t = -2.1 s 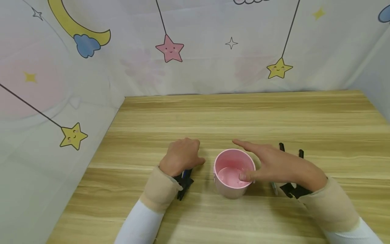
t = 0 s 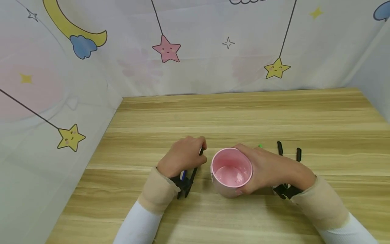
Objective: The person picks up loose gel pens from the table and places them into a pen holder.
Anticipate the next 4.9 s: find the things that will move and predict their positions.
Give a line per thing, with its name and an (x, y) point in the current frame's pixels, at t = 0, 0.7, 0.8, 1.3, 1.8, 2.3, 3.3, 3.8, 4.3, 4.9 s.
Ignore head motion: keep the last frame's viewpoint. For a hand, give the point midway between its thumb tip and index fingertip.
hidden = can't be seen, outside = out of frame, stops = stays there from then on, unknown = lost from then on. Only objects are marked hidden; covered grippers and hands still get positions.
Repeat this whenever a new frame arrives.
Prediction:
black gel pen: (194, 174) (198, 168) (198, 167) (199, 162) (202, 156) (202, 152) (204, 148) (204, 147) (204, 147) (207, 145)
left hand: (200, 153) (206, 148) (206, 147) (206, 143) (207, 138) (206, 133) (205, 127) (202, 123) (200, 121) (199, 121)

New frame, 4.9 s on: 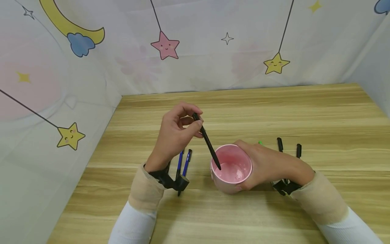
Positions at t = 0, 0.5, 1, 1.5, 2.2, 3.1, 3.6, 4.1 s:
black gel pen: (207, 142) (209, 142) (211, 143) (213, 146) (230, 160) stops
left hand: (198, 118) (201, 122) (203, 126) (206, 130) (208, 130) (208, 134) (207, 136) (203, 137)

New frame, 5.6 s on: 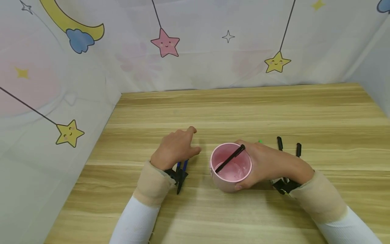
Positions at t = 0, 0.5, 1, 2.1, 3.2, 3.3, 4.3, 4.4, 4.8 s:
blue gel pen: (183, 170) (183, 170) (183, 170) (185, 169) (190, 160) (190, 160) (194, 157) stops
left hand: (194, 140) (193, 141) (193, 145) (186, 152) (194, 142) (194, 142) (197, 138) stops

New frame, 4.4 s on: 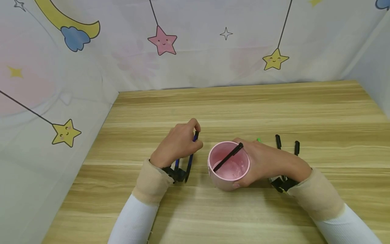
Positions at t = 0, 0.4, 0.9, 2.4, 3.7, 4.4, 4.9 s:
blue gel pen: (191, 157) (193, 155) (195, 154) (197, 150) (202, 141) (205, 139) (213, 140)
left hand: (194, 137) (196, 136) (198, 135) (199, 130) (198, 118) (199, 115) (206, 119)

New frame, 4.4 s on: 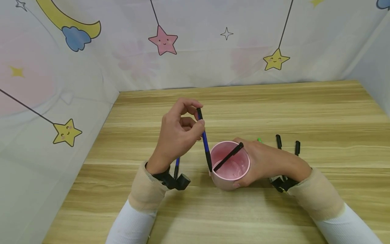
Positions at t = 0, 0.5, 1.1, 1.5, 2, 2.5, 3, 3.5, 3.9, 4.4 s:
blue gel pen: (205, 140) (213, 140) (219, 152) (235, 165) stops
left hand: (199, 115) (206, 119) (219, 138) (224, 142) (216, 135) (215, 135) (213, 135) (212, 135) stops

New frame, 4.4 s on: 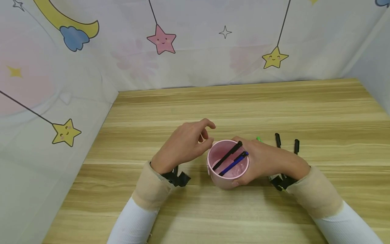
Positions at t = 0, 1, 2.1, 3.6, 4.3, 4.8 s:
left hand: (208, 134) (200, 135) (194, 136) (182, 142) (179, 144) (177, 145)

